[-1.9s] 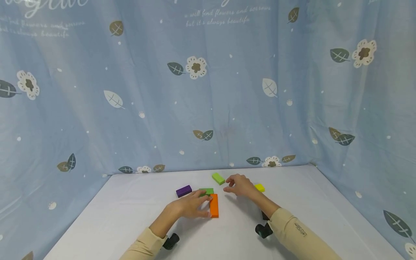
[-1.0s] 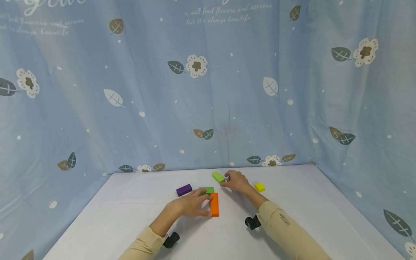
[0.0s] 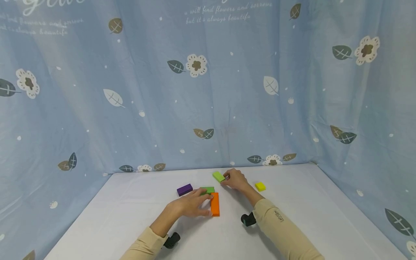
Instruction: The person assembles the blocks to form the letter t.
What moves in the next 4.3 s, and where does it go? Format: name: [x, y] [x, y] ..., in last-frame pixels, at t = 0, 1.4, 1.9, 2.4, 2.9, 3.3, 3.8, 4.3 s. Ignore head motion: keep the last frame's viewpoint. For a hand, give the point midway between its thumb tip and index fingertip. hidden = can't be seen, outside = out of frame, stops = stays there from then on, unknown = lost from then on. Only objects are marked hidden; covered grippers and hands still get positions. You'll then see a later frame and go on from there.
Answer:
light green block: [219, 177] [218, 177] [220, 176] [224, 172] [228, 173] [228, 176] [227, 178] [226, 181]

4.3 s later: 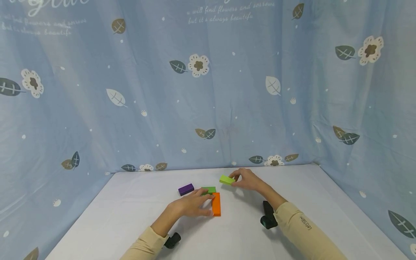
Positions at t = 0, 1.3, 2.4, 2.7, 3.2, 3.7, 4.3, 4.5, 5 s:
light green block: [228, 181] [226, 186] [223, 188] stops
right hand: [229, 183] [228, 188] [226, 189] [225, 190] stops

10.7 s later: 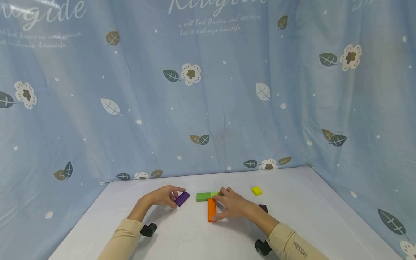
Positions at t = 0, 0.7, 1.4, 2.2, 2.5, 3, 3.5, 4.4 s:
purple block: [182, 199] [183, 200] [185, 198] [186, 196] [188, 195] [190, 193] [193, 190] [198, 187]
left hand: [178, 201] [179, 202] [180, 201] [183, 199] [184, 199] [186, 196] [188, 194] [194, 190]

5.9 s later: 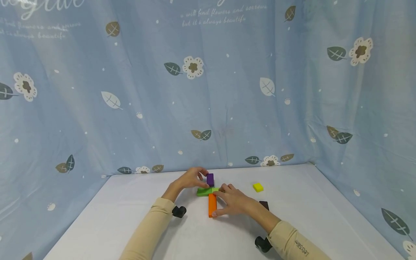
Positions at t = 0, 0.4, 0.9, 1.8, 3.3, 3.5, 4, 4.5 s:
left hand: [207, 182] [208, 183] [209, 183] [208, 184] [208, 185] [209, 185] [211, 196] [212, 197]

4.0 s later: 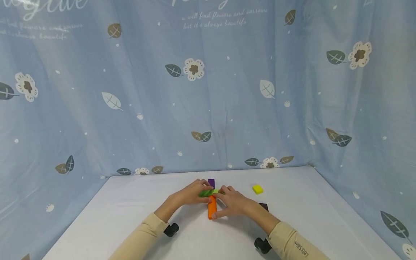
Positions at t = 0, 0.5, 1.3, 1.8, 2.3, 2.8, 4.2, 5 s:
right hand: [211, 208] [211, 208] [211, 208] [217, 203] [229, 197] [242, 192] [260, 193] [260, 193]

